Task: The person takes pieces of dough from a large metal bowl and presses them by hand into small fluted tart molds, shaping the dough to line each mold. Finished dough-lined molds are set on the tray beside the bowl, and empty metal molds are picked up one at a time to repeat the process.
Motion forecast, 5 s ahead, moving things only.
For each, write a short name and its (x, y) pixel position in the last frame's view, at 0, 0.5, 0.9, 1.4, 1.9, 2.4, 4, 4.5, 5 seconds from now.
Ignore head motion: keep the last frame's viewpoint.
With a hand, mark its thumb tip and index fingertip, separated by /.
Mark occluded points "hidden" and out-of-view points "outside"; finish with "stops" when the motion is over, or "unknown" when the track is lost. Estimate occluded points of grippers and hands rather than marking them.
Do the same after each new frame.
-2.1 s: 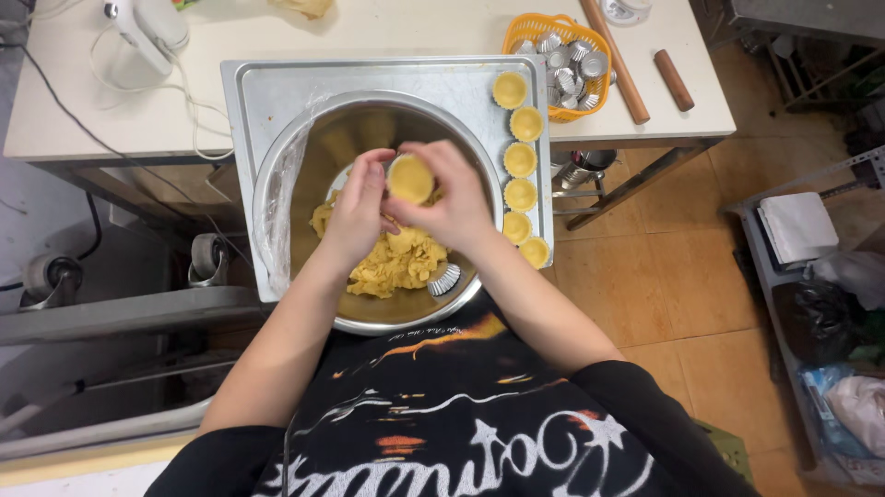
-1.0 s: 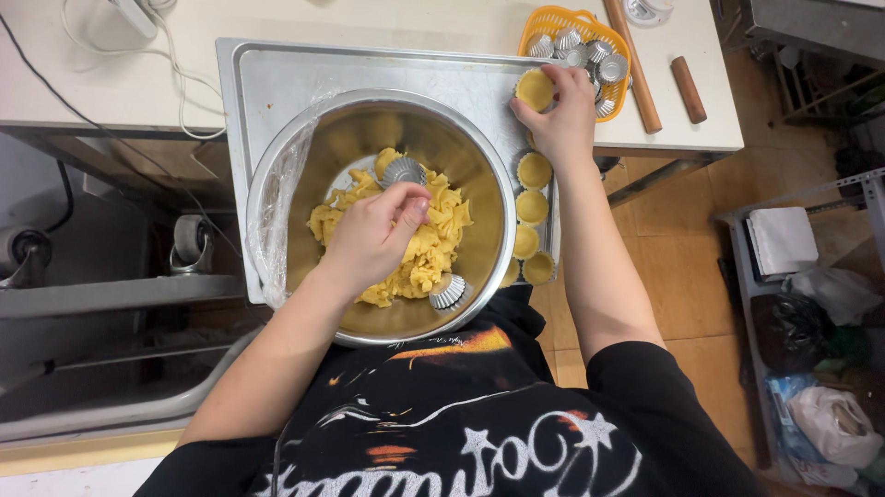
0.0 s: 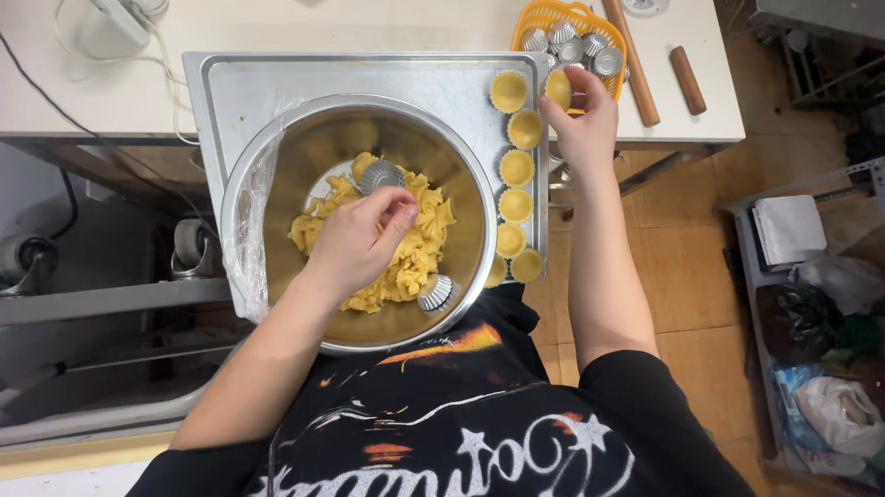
dough-lined tart mold: (559, 90) (569, 84) (565, 99) (543, 94) (514, 101) stops
dough-lined tart mold: (509, 92) (509, 92) (509, 92) (509, 92) (509, 92) (468, 94) (517, 4) (477, 67) (476, 67)
dough-lined tart mold: (524, 130) (524, 130) (524, 130) (524, 130) (524, 130) hidden outside (518, 43) (498, 85)
dough-lined tart mold: (514, 204) (514, 204) (514, 204) (514, 204) (514, 204) (514, 204) (514, 204) (514, 204) (495, 207)
left hand: (412, 216)/(409, 209) (419, 204)/(416, 196) (404, 189)/(401, 182) (400, 185)/(394, 180) (395, 186)/(392, 181) (400, 196)/(398, 189) (383, 193)/(379, 187) (376, 186)/(376, 179) (501, 197)/(501, 181)
right hand: (541, 106)/(562, 75) (553, 100)/(579, 61) (553, 110)/(567, 88) (527, 99)/(540, 69) (528, 72)/(531, 64) (454, 129)/(479, 69) outside (458, 76)/(478, 32) (498, 211)/(506, 176)

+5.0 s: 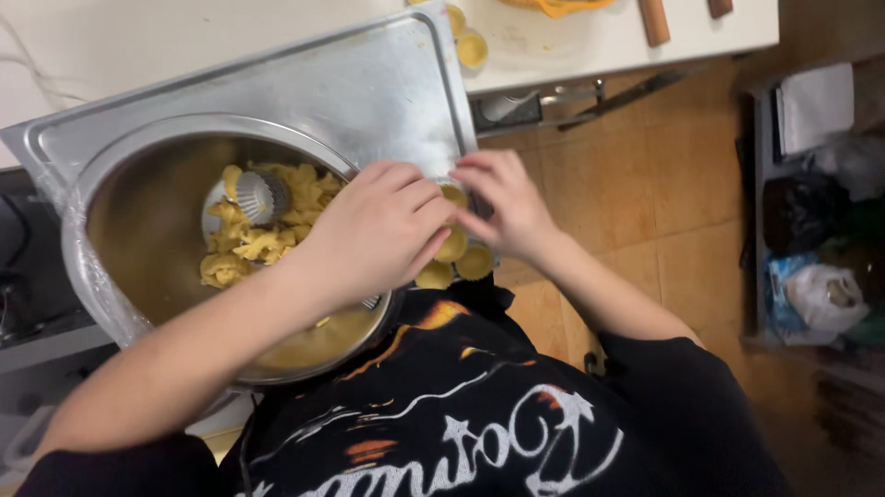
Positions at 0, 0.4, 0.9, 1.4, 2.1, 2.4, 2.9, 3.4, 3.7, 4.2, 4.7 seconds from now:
dough-lined tart mold: (452, 199) hidden hidden hidden (492, 86) (486, 80) (494, 77) (490, 44) outside outside outside
dough-lined tart mold: (451, 244) (451, 244) (444, 249) (434, 236) (537, 69) (511, 38) (501, 18) stops
dough-lined tart mold: (474, 262) (475, 261) hidden hidden hidden hidden (524, 49) stops
left hand: (441, 235)/(439, 218) (455, 216)/(464, 190) (450, 209)/(454, 187) (448, 184)/(455, 163) (477, 92)/(492, 64) (467, 83)/(487, 48) (476, 76)/(503, 22) (515, 54)/outside (353, 128)/(330, 38) (282, 199)/(260, 156) (335, 238)/(319, 218)
right hand: (454, 211)/(458, 173) (459, 281)/(473, 230) (436, 261)/(451, 224) (436, 249)/(437, 214) (521, 84)/(545, 50) (495, 48)/(513, 7) (535, 22)/(532, 11) (503, 9)/(493, 8) outside outside (405, 298)/(399, 254)

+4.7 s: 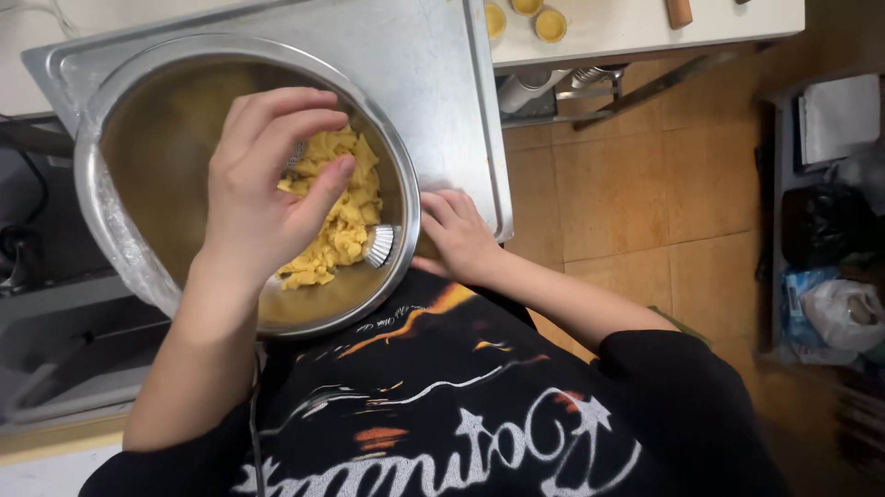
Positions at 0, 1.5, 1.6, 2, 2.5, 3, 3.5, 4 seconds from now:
left hand: (351, 156)/(336, 128) (239, 108)/(217, 76) (228, 119)/(206, 89) (245, 125)/(222, 96) (320, 127)/(311, 93) (333, 128)/(325, 94) (325, 127)/(316, 91) (376, 172)/(364, 134)
right hand: (416, 258)/(413, 209) outside outside outside outside outside outside outside

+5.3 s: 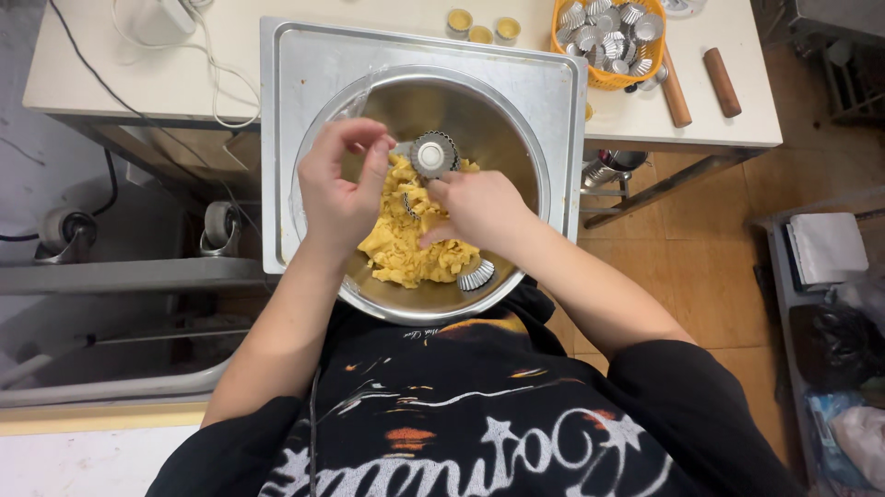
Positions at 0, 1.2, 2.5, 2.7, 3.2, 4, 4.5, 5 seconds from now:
piece of yellow dough: hidden (441, 165) (464, 155) (479, 158) (461, 176) (445, 167) (474, 173) (476, 187)
left hand: (382, 143)/(379, 131) (449, 189)/(442, 140) (466, 185)/(431, 96) (444, 171)/(421, 93) (492, 200)/(480, 129) (440, 158)/(418, 90) (430, 146)/(443, 120) (440, 144)/(452, 138)
right hand: (420, 249)/(439, 204) (453, 148)/(421, 149) (452, 144)/(442, 139) (466, 132)/(457, 160) (527, 109)/(418, 132) (424, 163)/(415, 147) (502, 112)/(472, 156) (498, 120)/(475, 171)

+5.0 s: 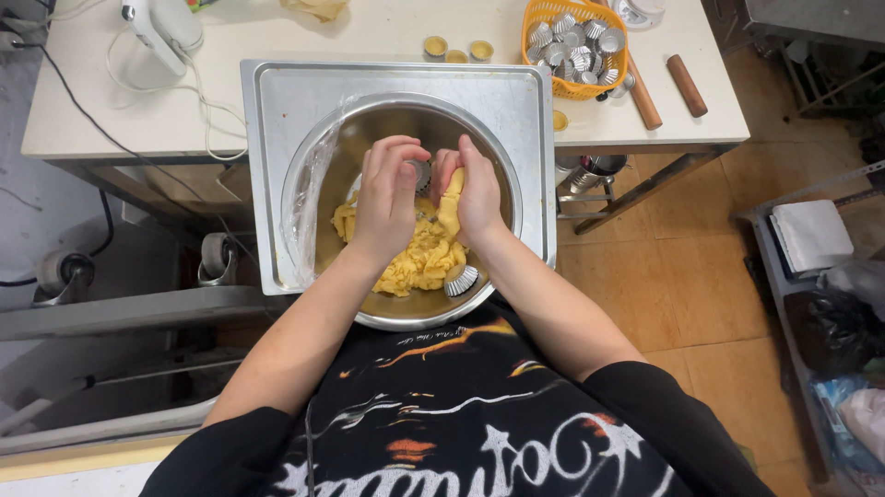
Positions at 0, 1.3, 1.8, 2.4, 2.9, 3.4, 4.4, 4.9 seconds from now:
piece of yellow dough: (451, 202) (409, 195) (426, 187) (419, 180) (441, 160) (448, 162) (451, 163) (437, 177)
left hand: (410, 163)/(423, 157) (390, 148)/(387, 182) (408, 157)/(414, 168) (428, 167)/(418, 167) (409, 168)/(391, 154) (401, 162)/(393, 153) (399, 151)/(402, 139) (416, 175)/(431, 153)
right hand: (466, 136)/(449, 186) (426, 154)/(410, 170) (444, 140)/(442, 171) (441, 145)/(420, 150) (467, 128)/(447, 134) (469, 130)/(455, 130) (447, 158)/(456, 135) (427, 174)/(434, 148)

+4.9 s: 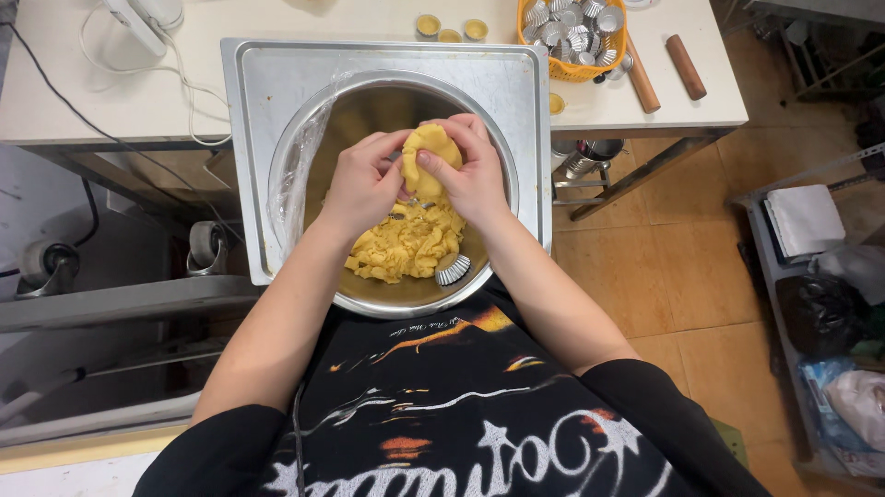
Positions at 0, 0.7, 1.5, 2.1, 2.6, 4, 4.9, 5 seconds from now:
piece of yellow dough: (429, 160) (409, 158) (417, 165) (411, 179) (407, 179) (407, 189) (416, 178) (413, 177)
left hand: (406, 159)/(422, 136) (402, 155)/(400, 133) (407, 160)/(400, 159) (402, 177)/(403, 162) (397, 181)/(402, 157) (400, 169)/(394, 170) (388, 162)/(383, 168) (406, 174)/(377, 182)
right hand: (418, 158)/(425, 130) (419, 157)/(409, 152) (419, 163)/(412, 159) (411, 180)/(403, 173) (405, 179)/(398, 168) (407, 194)/(402, 182) (409, 182)/(405, 167) (411, 180)/(405, 169)

